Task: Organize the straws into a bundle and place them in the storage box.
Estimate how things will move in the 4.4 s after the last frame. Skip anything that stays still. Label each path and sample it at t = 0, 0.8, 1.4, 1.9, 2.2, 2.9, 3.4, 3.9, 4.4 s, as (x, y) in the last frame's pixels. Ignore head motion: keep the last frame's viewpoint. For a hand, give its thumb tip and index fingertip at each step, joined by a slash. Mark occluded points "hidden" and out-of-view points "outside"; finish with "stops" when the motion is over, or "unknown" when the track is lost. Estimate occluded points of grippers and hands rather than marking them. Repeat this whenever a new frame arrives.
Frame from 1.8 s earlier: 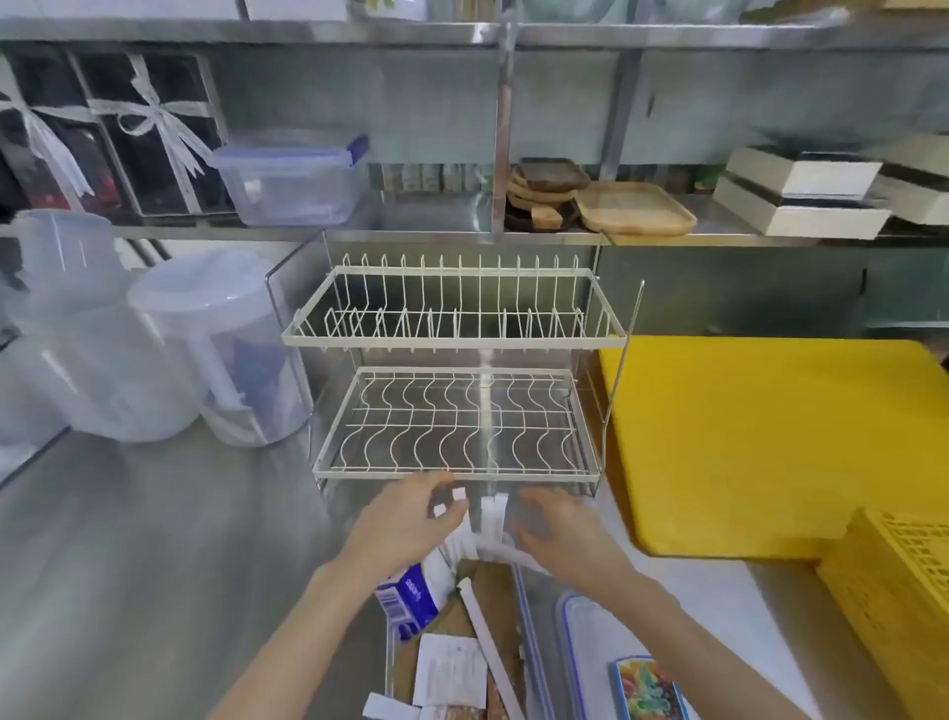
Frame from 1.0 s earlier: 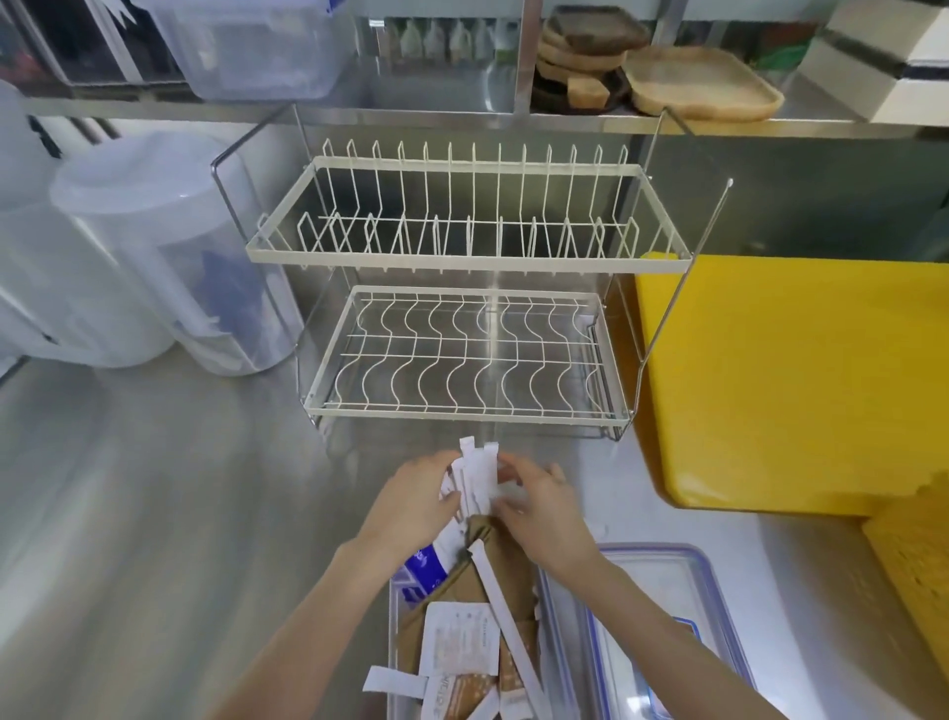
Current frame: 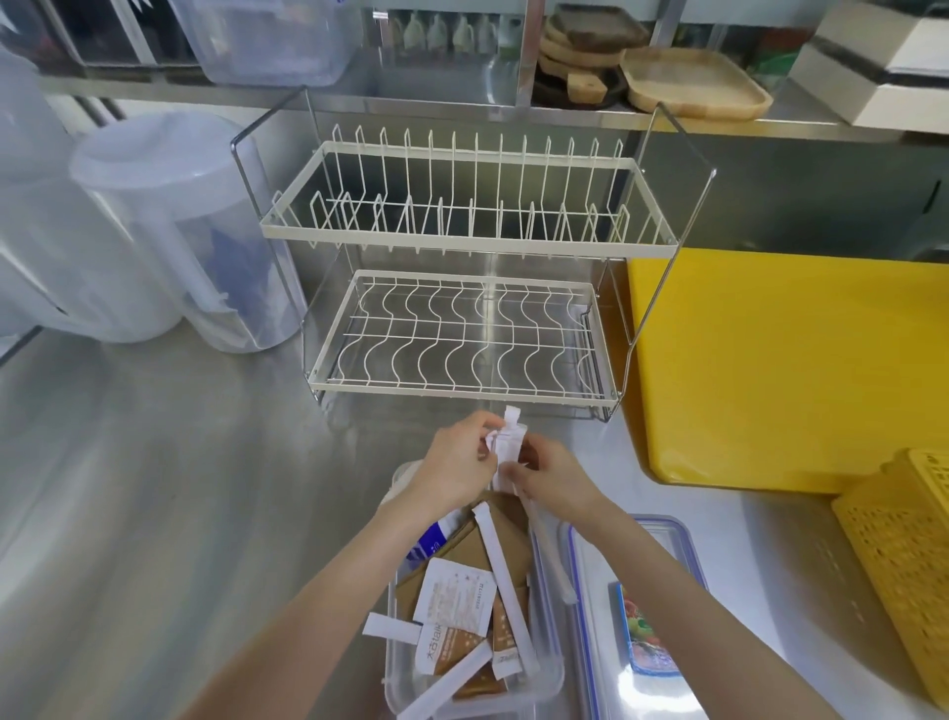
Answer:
bundle of white paper-wrapped straws: (506, 451) (501, 410) (474, 523) (428, 587) (368, 568) (355, 636) (349, 644) (298, 643) (344, 634)
left hand: (492, 447)/(503, 416) (525, 403)/(541, 398) (531, 450)/(519, 485) (491, 481)/(475, 533) (424, 476)/(405, 527) (406, 542)/(389, 603) (380, 558)/(409, 556) (313, 553)/(323, 580) (362, 542)/(410, 551)
right hand: (502, 464)/(497, 442) (508, 377)/(497, 344) (498, 348)/(448, 336) (424, 447)/(399, 406) (485, 480)/(475, 471) (448, 551)/(449, 532) (375, 603)/(378, 574) (411, 680)/(401, 659) (403, 534)/(398, 553)

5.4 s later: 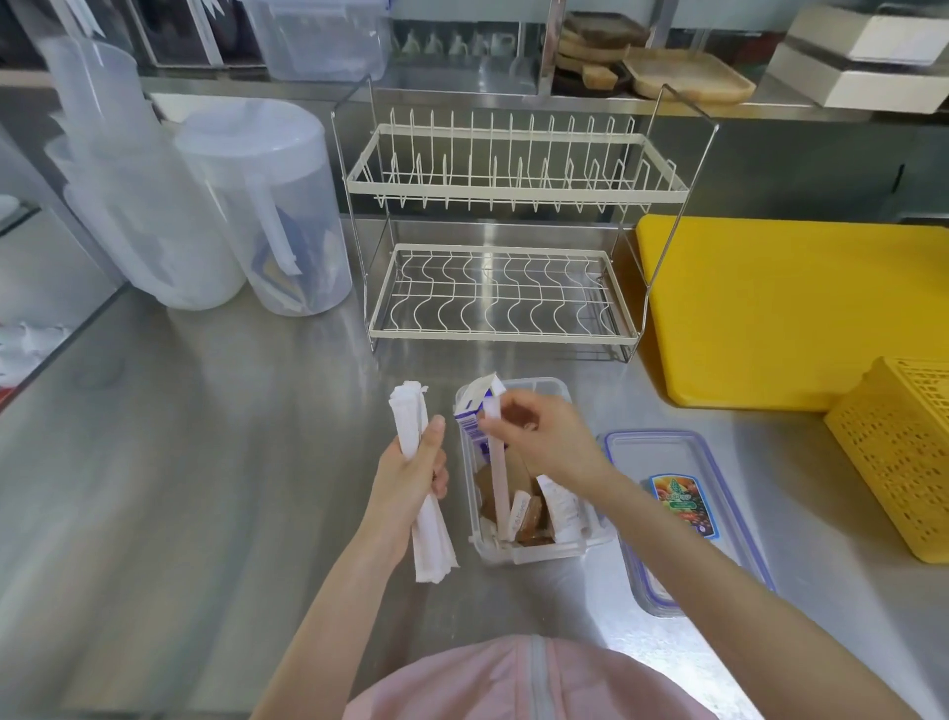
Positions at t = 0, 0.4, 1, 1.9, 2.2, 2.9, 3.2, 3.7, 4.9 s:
bundle of white paper-wrapped straws: (421, 482) (459, 455) (507, 454) (565, 377) (595, 402) (590, 417) (592, 415) (599, 417) (627, 406)
stack of brown paper bags: (516, 472) (516, 472) (516, 472) (516, 472) (542, 437) (545, 443) (547, 439) (497, 458) (520, 444)
left hand: (445, 415)/(434, 459) (475, 382)/(499, 415) (536, 421)/(533, 430) (552, 371)/(549, 370) (519, 443)/(507, 448) (536, 461)/(512, 438) (537, 448)/(523, 433) (485, 457)/(466, 457) (577, 458)/(583, 475)
right hand: (478, 413)/(481, 423) (474, 381)/(473, 377) (495, 367)/(470, 383) (559, 412)/(550, 417) (582, 431)/(585, 439) (583, 445)/(580, 443) (582, 446)/(580, 444) (580, 443)/(577, 441) (601, 432)/(599, 433)

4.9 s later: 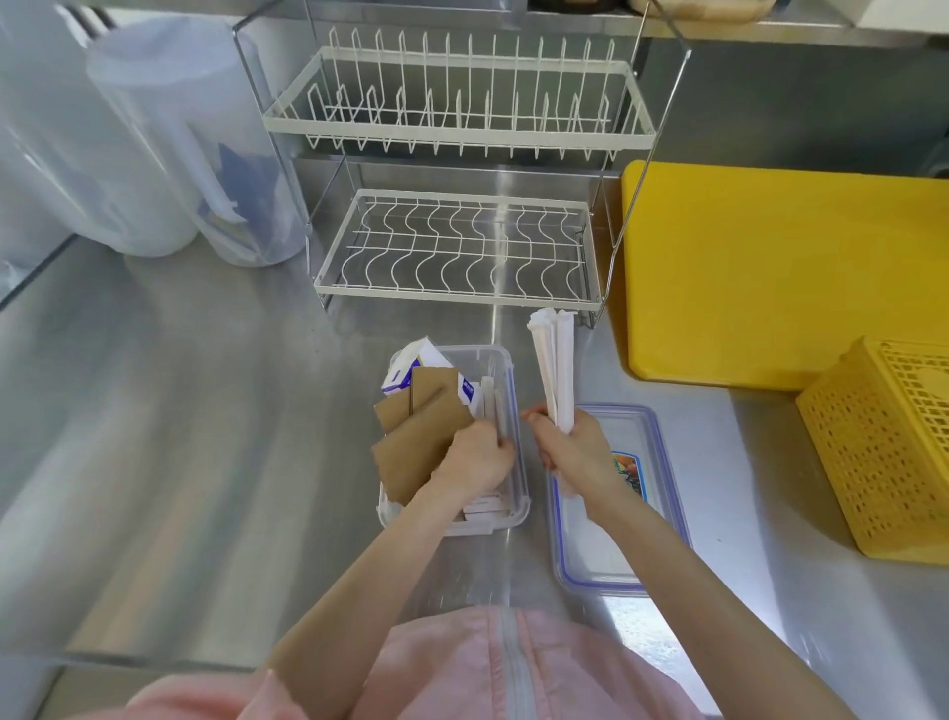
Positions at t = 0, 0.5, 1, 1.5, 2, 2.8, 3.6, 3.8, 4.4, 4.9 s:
bundle of white paper-wrapped straws: (558, 383) (557, 389) (542, 415) (542, 417) (544, 391) (463, 396) (383, 428) (383, 428) (381, 430) (333, 413)
stack of brown paper bags: (420, 435) (420, 435) (420, 435) (420, 435) (420, 435) (420, 435) (433, 436) (433, 436) (432, 448) (407, 456)
blue and white tissue pack: (424, 371) (424, 371) (424, 371) (424, 371) (424, 371) (424, 371) (424, 371) (424, 371) (424, 371) (394, 364)
left hand: (506, 433)/(510, 451) (497, 400)/(501, 416) (511, 428)/(511, 429) (523, 413)/(530, 424) (490, 357)/(502, 373) (482, 354)/(483, 364) (412, 376)/(395, 391) (412, 378)/(397, 394) (407, 377)/(395, 395) (361, 367)/(357, 375)
right hand: (527, 409)/(527, 410) (527, 416)/(526, 411) (521, 442)/(514, 439) (519, 440)/(516, 435) (513, 407)/(514, 417) (458, 427)/(463, 389) (461, 425)/(462, 410) (465, 408)/(461, 418) (464, 404)/(468, 421) (436, 366)/(400, 332)

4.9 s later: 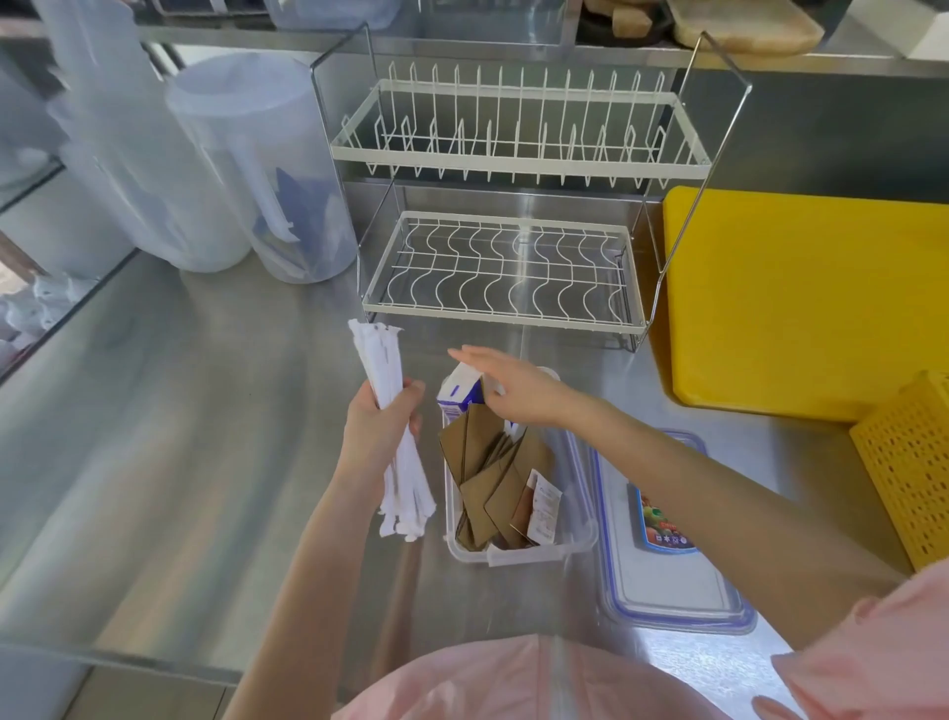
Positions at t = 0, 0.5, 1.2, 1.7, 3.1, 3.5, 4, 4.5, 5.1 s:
bundle of white paper-wrapped straws: (393, 430) (452, 469) (462, 481) (451, 448) (430, 438) (417, 436) (400, 420) (424, 411) (461, 410)
stack of brown paper bags: (492, 475) (492, 475) (492, 475) (492, 475) (503, 483) (499, 484) (497, 499) (525, 496) (542, 512)
blue and white tissue pack: (463, 386) (498, 392) (516, 386) (504, 413) (469, 380) (436, 367) (416, 357) (463, 361) (527, 390)
left hand: (420, 386)/(418, 394) (487, 434)/(478, 451) (504, 432)/(504, 430) (486, 398)/(468, 389) (451, 381)/(434, 376) (419, 379)/(400, 376) (406, 368)/(386, 367) (442, 357)/(426, 356) (496, 363)/(473, 362)
right hand: (488, 387)/(452, 352) (503, 391)/(491, 374) (533, 354)/(523, 338) (510, 376)/(496, 362) (510, 441)/(512, 453) (480, 435)/(493, 435) (487, 452)/(494, 439) (524, 443)/(533, 446) (549, 422)/(553, 412)

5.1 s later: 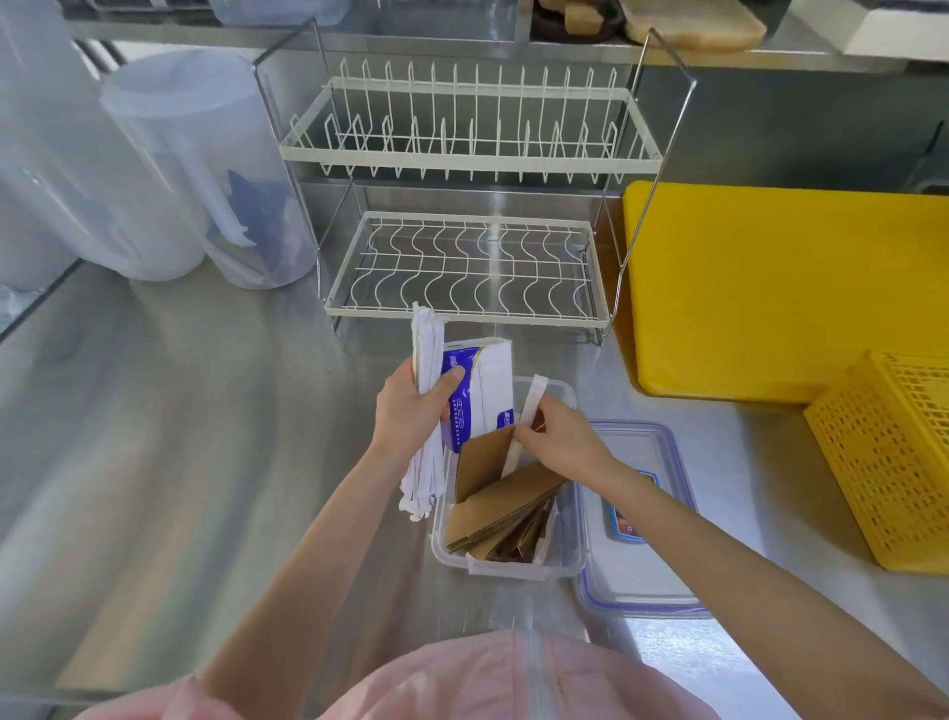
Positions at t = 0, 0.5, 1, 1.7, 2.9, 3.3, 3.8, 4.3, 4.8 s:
bundle of white paper-wrapped straws: (426, 413) (447, 424) (436, 420) (440, 376) (484, 321) (479, 345) (521, 388) (534, 360) (556, 356)
blue and white tissue pack: (477, 390) (512, 431) (502, 438) (509, 424) stops
single white paper-wrapped straw: (523, 423) (547, 422) (549, 424) (538, 374) hidden hidden hidden hidden hidden
left hand: (458, 363)/(436, 363) (491, 387)/(472, 379) (476, 398)/(479, 378) (483, 342)/(468, 347) (523, 292)/(515, 297) (519, 306)/(511, 357) (573, 374)/(564, 392) (564, 359)/(546, 385) (567, 405)/(559, 414)
right hand: (515, 420)/(519, 409) (540, 421)/(540, 404) (545, 420)/(544, 403) (539, 354)/(538, 342) (514, 346)/(493, 334) (522, 299)/(491, 307) (495, 287)/(500, 289) (515, 280)/(482, 298) (528, 301)/(533, 311)

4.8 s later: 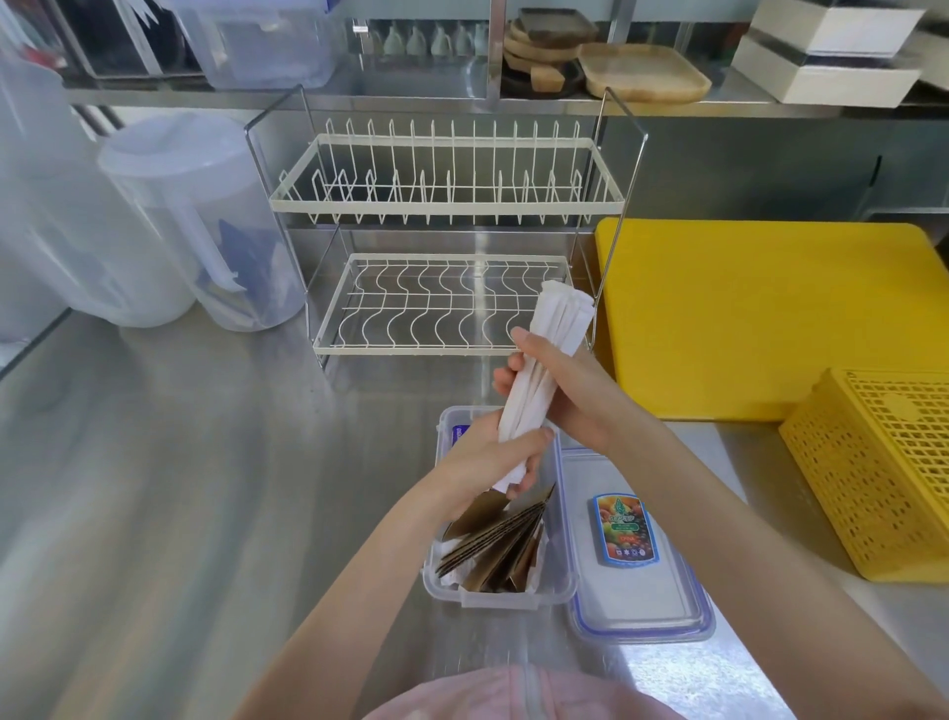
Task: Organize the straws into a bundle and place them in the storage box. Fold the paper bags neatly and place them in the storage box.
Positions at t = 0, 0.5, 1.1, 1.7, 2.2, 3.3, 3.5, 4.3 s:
bundle of white paper-wrapped straws: (535, 386) (602, 397) (591, 456) (594, 457) (590, 459) (542, 475) (543, 475) (582, 452)
stack of brown paper bags: (495, 540) (495, 540) (531, 537) (497, 504) (483, 462) (480, 484) (482, 487) (480, 464)
left hand: (549, 433)/(542, 442) (532, 467)/(506, 426) (531, 537)/(525, 504) (486, 494)/(480, 487) (470, 464)/(463, 438) (478, 434)/(507, 456) (509, 476)/(508, 465) (477, 453)/(449, 434)
right hand: (507, 336)/(512, 345) (568, 368)/(570, 376) (560, 430)/(561, 442) (561, 432)/(565, 440) (557, 433)/(560, 441) (509, 454)/(517, 444) (506, 457)/(512, 452) (553, 426)/(558, 422)

